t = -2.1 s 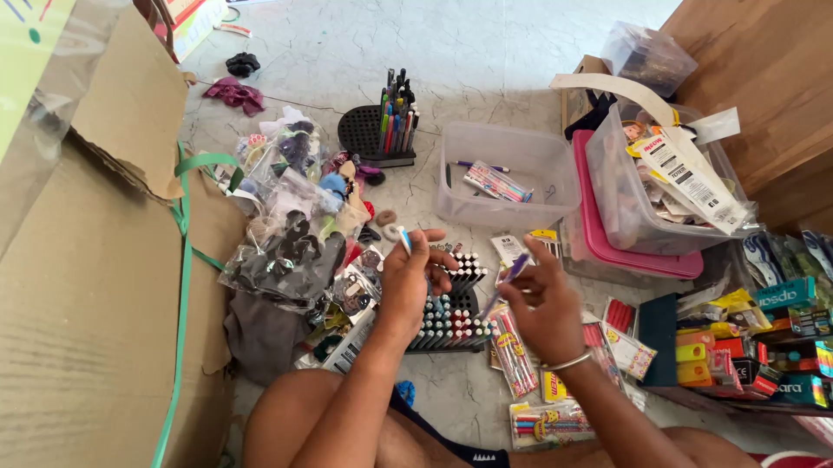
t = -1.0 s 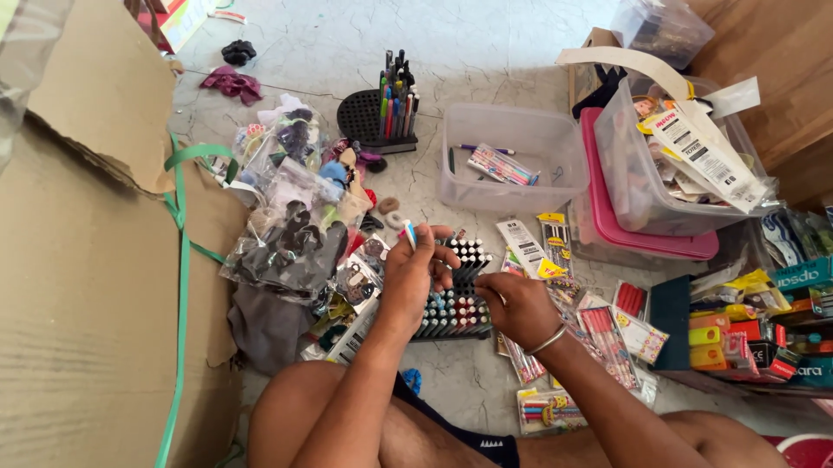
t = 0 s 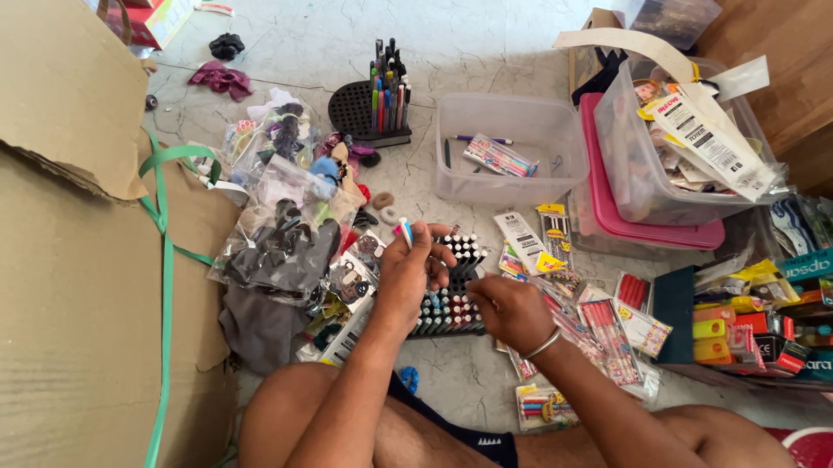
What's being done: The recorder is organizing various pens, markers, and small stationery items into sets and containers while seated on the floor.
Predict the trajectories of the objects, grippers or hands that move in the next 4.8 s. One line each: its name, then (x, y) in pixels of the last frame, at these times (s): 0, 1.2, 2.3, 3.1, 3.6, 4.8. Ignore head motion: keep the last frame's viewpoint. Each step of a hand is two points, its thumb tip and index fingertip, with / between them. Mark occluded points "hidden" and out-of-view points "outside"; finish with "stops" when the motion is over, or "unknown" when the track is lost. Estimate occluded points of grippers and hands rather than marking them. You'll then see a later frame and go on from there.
blue pen with white tip: (409, 237) (466, 268) (511, 288) (486, 294) (474, 292) hidden
left hand: (419, 224)/(447, 233) (470, 253)/(509, 243) (474, 253)/(469, 233) (465, 238)/(457, 213) (464, 239)/(459, 214) (469, 243)/(463, 217)
right hand: (472, 295)/(471, 289) (472, 306)/(472, 285) (504, 296)/(523, 266) (501, 300)/(499, 280) (496, 312)/(481, 304) (491, 304)/(472, 303)

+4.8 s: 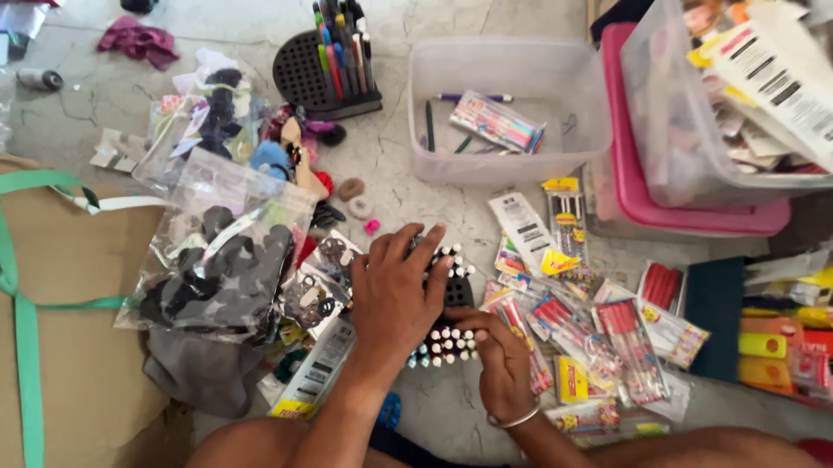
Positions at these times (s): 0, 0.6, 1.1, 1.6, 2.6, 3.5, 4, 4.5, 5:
white packet with yellow header: (528, 233) (524, 238) (542, 225) (552, 209) (539, 210) stops
clear Meow packet for colourful pens: (512, 260) (512, 260) (526, 241) (525, 232) (524, 226) (476, 367) (471, 332) (471, 310) (425, 314)
left hand: (448, 262)/(439, 227) (446, 268)/(437, 233) (446, 270)/(438, 234) (447, 267)/(438, 230) (445, 262)/(437, 227) (460, 405)/(496, 373) (446, 369)/(442, 353) (453, 333)/(456, 320) (422, 319)/(431, 312)
right hand: (482, 331)/(459, 329) (543, 281)/(556, 247) (554, 266)/(557, 252) (536, 258)/(546, 220) (545, 245)/(542, 226) (492, 429)/(489, 428) (553, 365)/(555, 337) (493, 430)/(499, 437) (456, 459)/(445, 459)

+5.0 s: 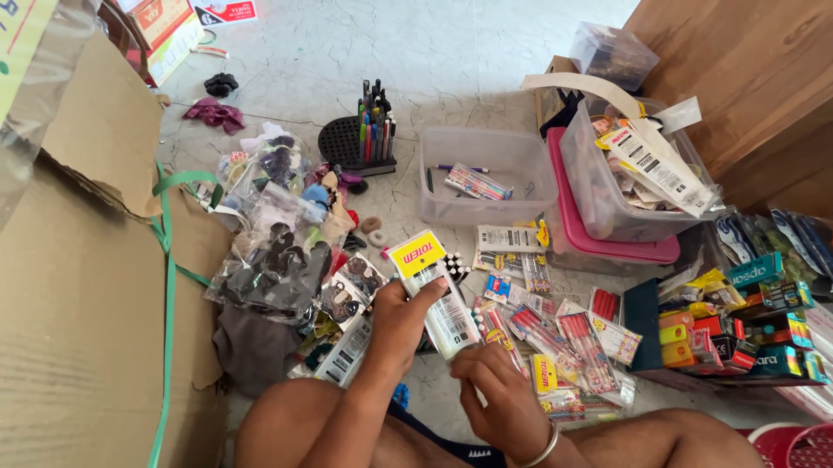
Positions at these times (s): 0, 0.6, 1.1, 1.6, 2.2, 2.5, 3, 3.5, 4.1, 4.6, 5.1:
clear Meow packet for colourful pens: (436, 295) (508, 330) (534, 307) (544, 288) (497, 319) (487, 311) (479, 307) (467, 308) (468, 311) (486, 322) (367, 239)
pair of green pens: hidden hidden hidden hidden (507, 354) (506, 348) (508, 371) (490, 364) (492, 375) (489, 393) (514, 397)
left hand: (440, 283)/(445, 282) (520, 347)/(510, 309) (532, 358)/(520, 343) (535, 353)/(535, 341) (505, 312)/(519, 320) (486, 299)/(508, 309) (461, 288)/(500, 300) (454, 287)/(485, 299) (491, 303)/(496, 307) (519, 329)/(520, 325) (404, 243)/(406, 238)
right hand: (464, 380)/(458, 373) (494, 346)/(475, 324) (516, 357)/(496, 343) (552, 337)/(506, 322) (477, 400)/(482, 376) (493, 389)/(490, 385) (508, 380)/(492, 375) (489, 403)/(482, 345) (479, 400)/(484, 378) (462, 425)/(460, 396) (499, 415)/(497, 415)

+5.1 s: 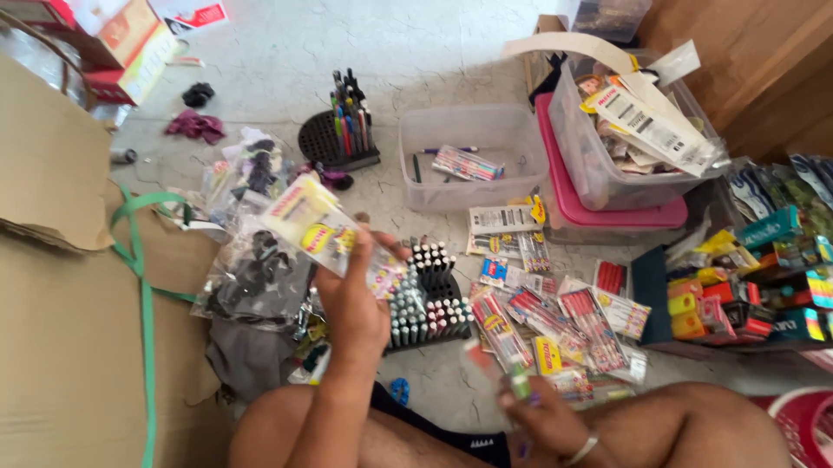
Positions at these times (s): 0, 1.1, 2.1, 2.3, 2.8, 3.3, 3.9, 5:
lilac patterned pen: hidden (533, 356) (507, 315) (507, 305) (431, 256) (354, 208) (354, 203) (346, 203)
orange-capped pen: (482, 361) (586, 270) (516, 320) (514, 316) (527, 281) hidden hidden hidden
light blue patterned pen: hidden (595, 280) (558, 316) (605, 318) (604, 266) hidden hidden (426, 302)
pair of green pens: (518, 381) (590, 301) (587, 349) (608, 343) (603, 284) (442, 274) (436, 282) (435, 285)
left hand: (371, 239)/(376, 232) (528, 376)/(514, 381) (514, 335)/(522, 345) (508, 331)/(514, 349) (434, 276)/(445, 281) (361, 241)/(380, 242) (362, 232)/(381, 233) (355, 230)/(372, 230)
right hand: (503, 401)/(502, 400) (562, 312)/(551, 340) (559, 356)/(542, 357) (570, 345)/(562, 334) (553, 279)/(545, 267) (441, 296)/(440, 288) (450, 295)/(445, 289) (433, 320)/(432, 300)

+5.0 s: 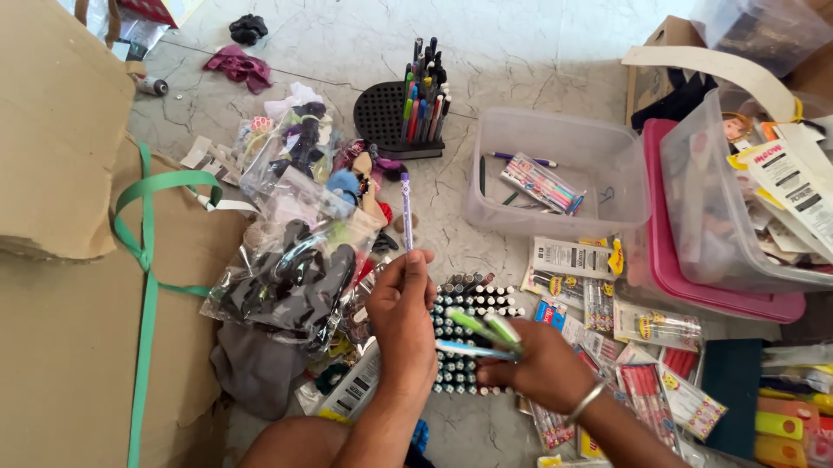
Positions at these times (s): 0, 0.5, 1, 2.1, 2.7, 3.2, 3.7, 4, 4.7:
lilac patterned pen: (407, 218) (412, 217) (472, 250) (509, 339) (530, 343) (498, 344) (495, 341) (496, 348) hidden
light blue patterned pen: (474, 350) (472, 319) (546, 317) (556, 326) (562, 328) (532, 323) (503, 326) (508, 338) (499, 342)
pair of green pens: (488, 331) (492, 312) (571, 334) (574, 335) (581, 336) (551, 328) (526, 331) (533, 342) (524, 346)
left hand: (413, 257)/(431, 257) (419, 255)/(436, 253) (464, 281)/(483, 296) (531, 357)/(529, 347) (538, 350)/(540, 334) (480, 287)/(482, 289) stops
right hand: (479, 376)/(480, 349) (481, 356)/(485, 352) (555, 338)/(518, 339) (526, 365)/(534, 340) (533, 343)/(540, 327) (530, 338)/(539, 341) (530, 335)/(523, 318) (528, 347)/(526, 330) (529, 348)/(523, 329)

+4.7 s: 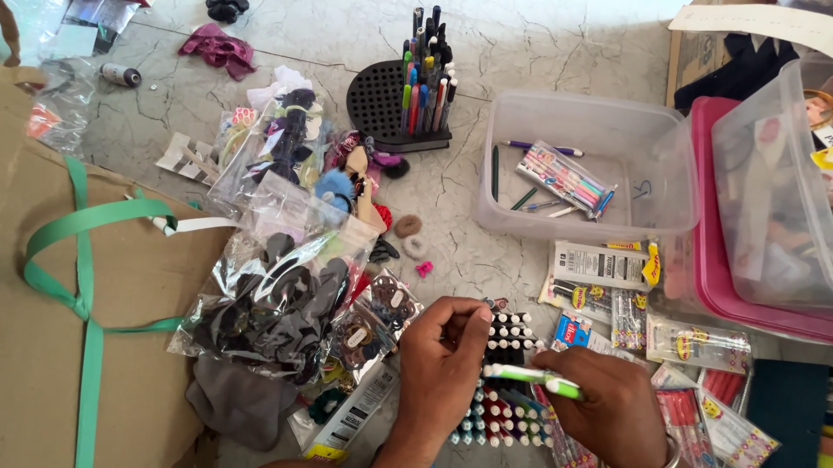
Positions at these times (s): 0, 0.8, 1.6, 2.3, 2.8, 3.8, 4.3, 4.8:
light blue patterned pen: (510, 373) (542, 358) (513, 377) (528, 363) (575, 359) (571, 434) (546, 382) (541, 372)
pair of green pens: (540, 380) (569, 364) (538, 373) (543, 358) (597, 383) (648, 428) (607, 368) (586, 356)
left hand: (487, 313)/(489, 316) (484, 311)/(486, 313) (484, 315)/(481, 309) (498, 324)/(496, 320) (522, 357)/(522, 353) outside/(555, 451) (494, 363)/(487, 348) (503, 338)/(487, 321)
right hand: (546, 380)/(539, 361) (544, 371)/(544, 364) (520, 394)/(518, 382) (515, 404)/(521, 407) (587, 392)/(559, 401) (582, 441)/(593, 417) (582, 380)/(586, 370) (566, 367)/(568, 355)

